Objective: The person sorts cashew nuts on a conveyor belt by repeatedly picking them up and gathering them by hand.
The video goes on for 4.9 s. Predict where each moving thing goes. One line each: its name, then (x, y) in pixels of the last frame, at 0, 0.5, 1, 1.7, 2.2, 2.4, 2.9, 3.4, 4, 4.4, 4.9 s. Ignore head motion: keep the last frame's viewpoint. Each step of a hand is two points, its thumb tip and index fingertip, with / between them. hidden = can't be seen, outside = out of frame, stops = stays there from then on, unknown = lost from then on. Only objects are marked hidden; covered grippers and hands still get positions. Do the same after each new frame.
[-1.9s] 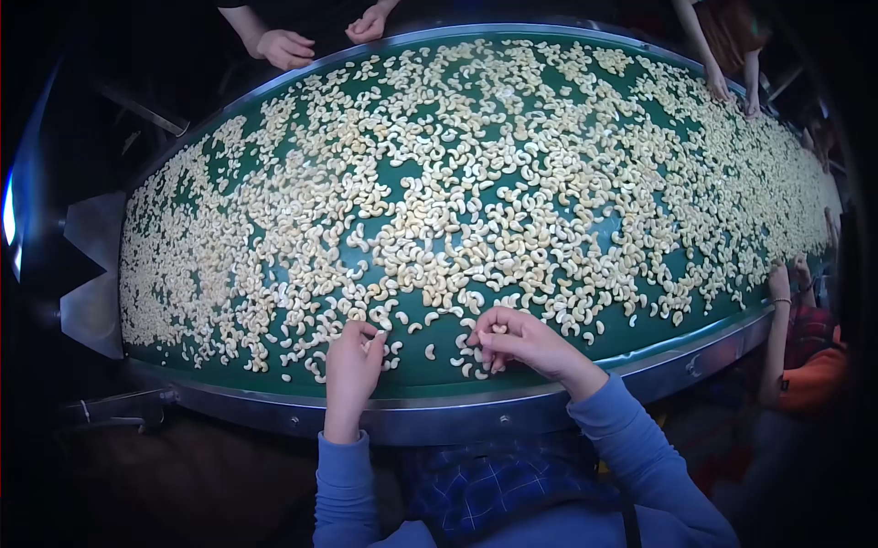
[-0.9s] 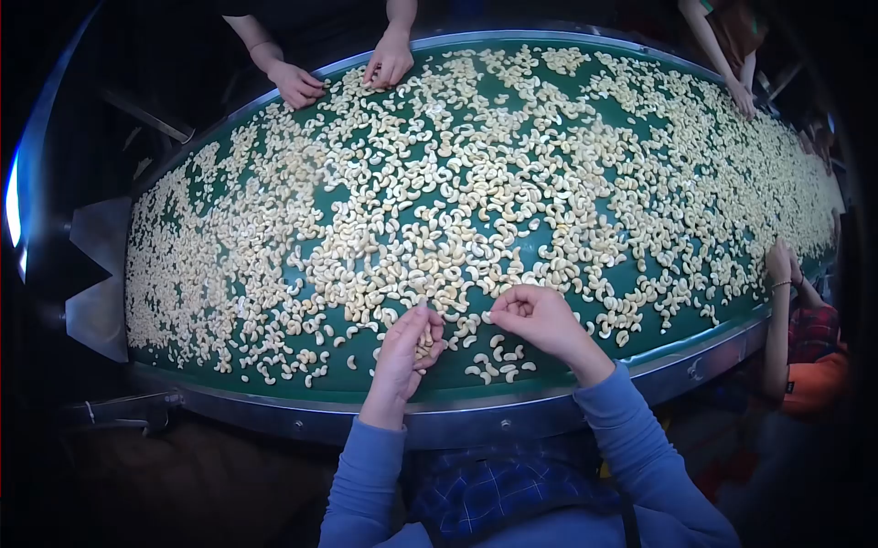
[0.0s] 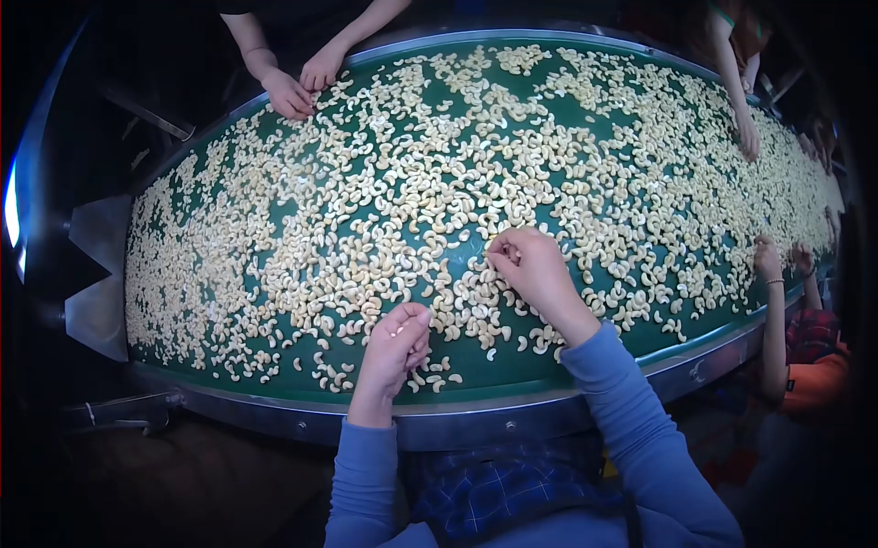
handful of cashew nuts: (402, 336) (488, 335) (571, 330) (639, 316) (664, 308) (670, 309) (704, 303) (727, 297) (746, 285) (758, 278) (770, 276)
left hand: (424, 315)/(429, 320) (433, 278)/(420, 278) (568, 314)/(569, 313) (508, 241)/(506, 235) (631, 265)/(622, 260) (543, 223)/(536, 217) (569, 210)/(567, 197) (595, 206)/(593, 196) (646, 207)/(643, 200) (759, 248)/(758, 237) (752, 243)/(751, 238)
right hand: (493, 257)/(501, 252) (539, 278)/(536, 280) (565, 299)/(545, 302) (635, 288)/(634, 297) (663, 282)/(652, 282) (667, 287)/(660, 288) (700, 280)/(698, 284) (721, 276)/(720, 280) (743, 265)/(739, 266) (754, 258)/(756, 260) (769, 260)/(767, 256)

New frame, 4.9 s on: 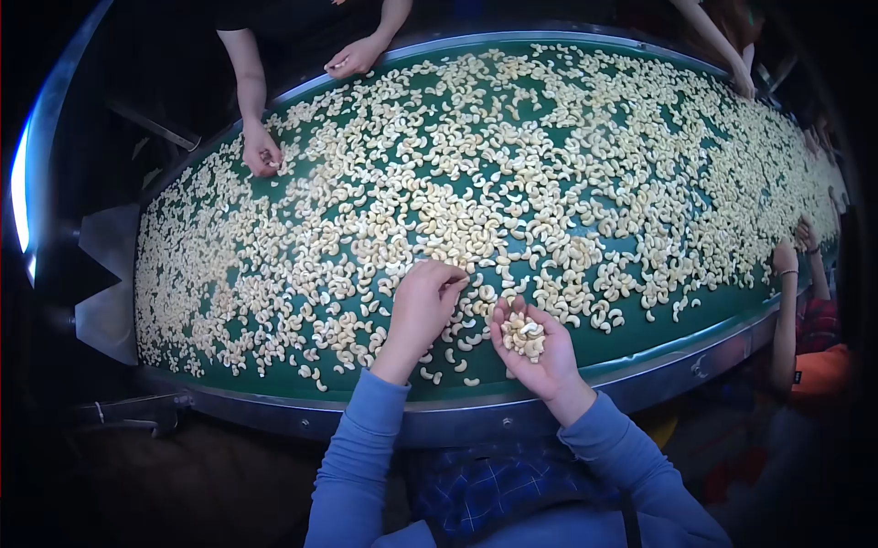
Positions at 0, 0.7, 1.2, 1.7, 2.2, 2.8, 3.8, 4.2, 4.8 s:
handful of cashew nuts: (523, 336) (580, 335) (626, 337) (764, 364) hidden hidden hidden hidden hidden
left hand: (462, 285)/(459, 276) (470, 258)/(465, 250) (522, 273)/(516, 263) (627, 309)/(621, 304) (654, 292)/(649, 292) (623, 303)/(613, 305) (725, 290)/(722, 288) (733, 288)/(728, 292) (746, 254)/(743, 254)
right hand: (530, 308)/(517, 302) (586, 307)/(559, 292) (631, 310)/(609, 297) (768, 350)/(758, 364) (726, 317)/(721, 316) (738, 290)/(733, 293) (731, 273)/(730, 263) (758, 289)/(753, 286) (791, 277)/(789, 281)

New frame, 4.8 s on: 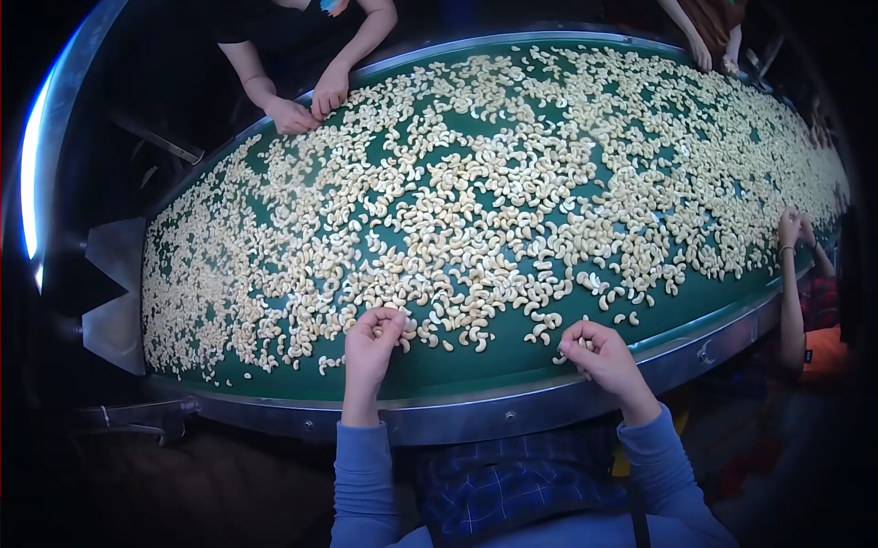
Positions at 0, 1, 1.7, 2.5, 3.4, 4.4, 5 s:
handful of cashew nuts: hidden (382, 308) hidden hidden hidden hidden (755, 254)
left hand: (401, 314)/(403, 312) (367, 287)/(378, 283) (379, 275)/(369, 278) (338, 233)/(332, 238) (427, 209)/(429, 217) (737, 235)/(738, 243) (749, 229)/(753, 244)
right hand: (562, 345)/(562, 350) (638, 331)/(640, 334) (682, 318)/(685, 319) (719, 300)/(722, 301) (744, 285)/(744, 285) (773, 261)/(771, 261) (777, 238)/(775, 241)

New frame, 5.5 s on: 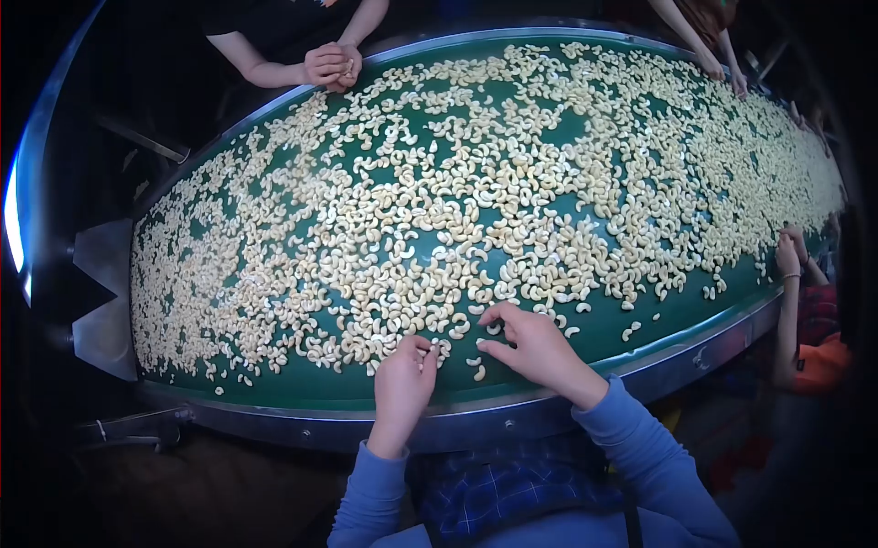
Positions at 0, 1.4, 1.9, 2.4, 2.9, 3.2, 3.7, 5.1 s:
handful of cashew nuts: hidden hidden (615, 313) (672, 298) (685, 282) (691, 274) (701, 260) (730, 263)
left hand: (434, 351)/(425, 348) (542, 283)/(530, 283) (606, 277)/(618, 292) (665, 262)/(675, 284) (686, 242)/(684, 261) (672, 233)/(666, 227) (696, 229)/(699, 243) (734, 249)/(728, 255)
right hand: (487, 347)/(489, 324) (666, 278)/(658, 293) (666, 261)/(666, 259) (688, 237)/(692, 233) (706, 248)/(707, 242) (720, 253)/(718, 248) (718, 255)/(715, 259) (759, 242)/(752, 245)

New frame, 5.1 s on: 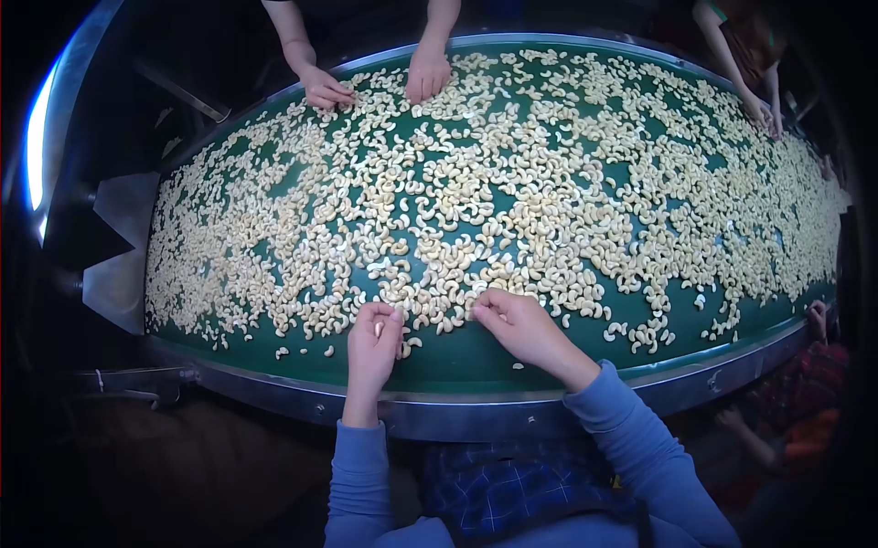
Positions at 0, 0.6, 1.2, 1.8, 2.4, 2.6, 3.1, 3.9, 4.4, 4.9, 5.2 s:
handful of cashew nuts: (379, 329) (500, 364) (607, 337) (662, 327) (697, 318) (707, 317) (730, 311) (744, 304) (749, 297) (782, 312) (789, 311)
left hand: (400, 313)/(396, 317) (500, 332)/(516, 339) (609, 307)/(618, 321) (659, 298)/(675, 311) (691, 288)/(708, 294) (702, 291)/(717, 301) (724, 287)/(736, 299) (737, 283)/(749, 288) (742, 277)/(752, 280) (780, 297)/(785, 305) (788, 294)/(792, 302)
right hand: (478, 312)/(479, 313) (561, 330)/(552, 334) (621, 280)/(622, 273) (662, 209)/(660, 208) (715, 272)/(712, 264) (734, 260)/(732, 249) (755, 244)/(755, 241) (755, 293)/(757, 287) (762, 311)/(762, 306) (770, 259)/(770, 253) (781, 253)/(778, 247)

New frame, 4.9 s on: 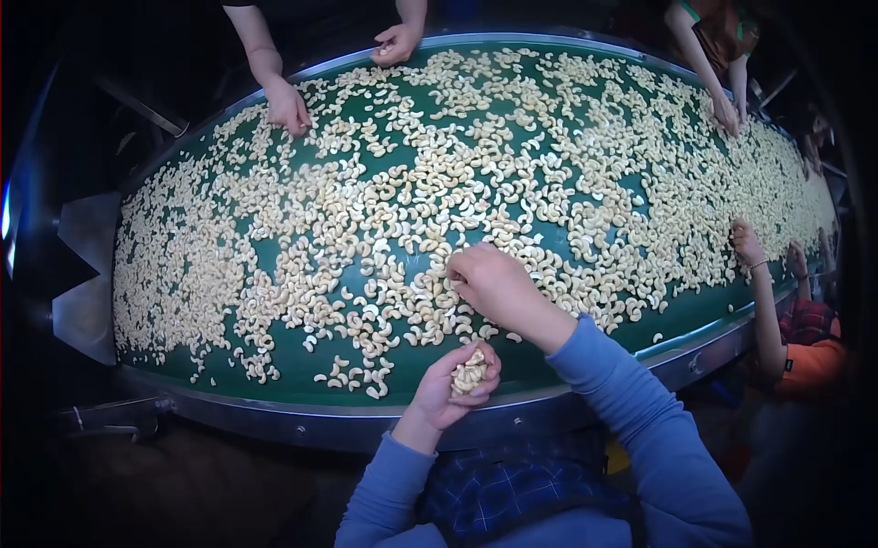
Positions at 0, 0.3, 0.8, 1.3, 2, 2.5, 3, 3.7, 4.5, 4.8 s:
handful of cashew nuts: (468, 373) (508, 370) (558, 359) (578, 336) (623, 324) (666, 314) (702, 310) (730, 313) (745, 299) (746, 286)
left hand: (469, 347)/(485, 361) (512, 340)/(528, 353) (560, 329)/(574, 341) (559, 307)/(580, 305) (608, 298)/(626, 297) (653, 286)/(670, 284) (694, 287)/(708, 295) (731, 292)/(737, 305) (744, 280)/(751, 289) (740, 265)/(749, 266)
right hand: (464, 283)/(459, 275) (480, 273)/(476, 263) (464, 258)/(459, 253) (581, 308)/(572, 300) (536, 274)/(531, 272) (670, 282)/(659, 277) (705, 249)/(705, 217) (697, 270)/(696, 268) (701, 264)/(696, 257) (770, 273)/(764, 267)

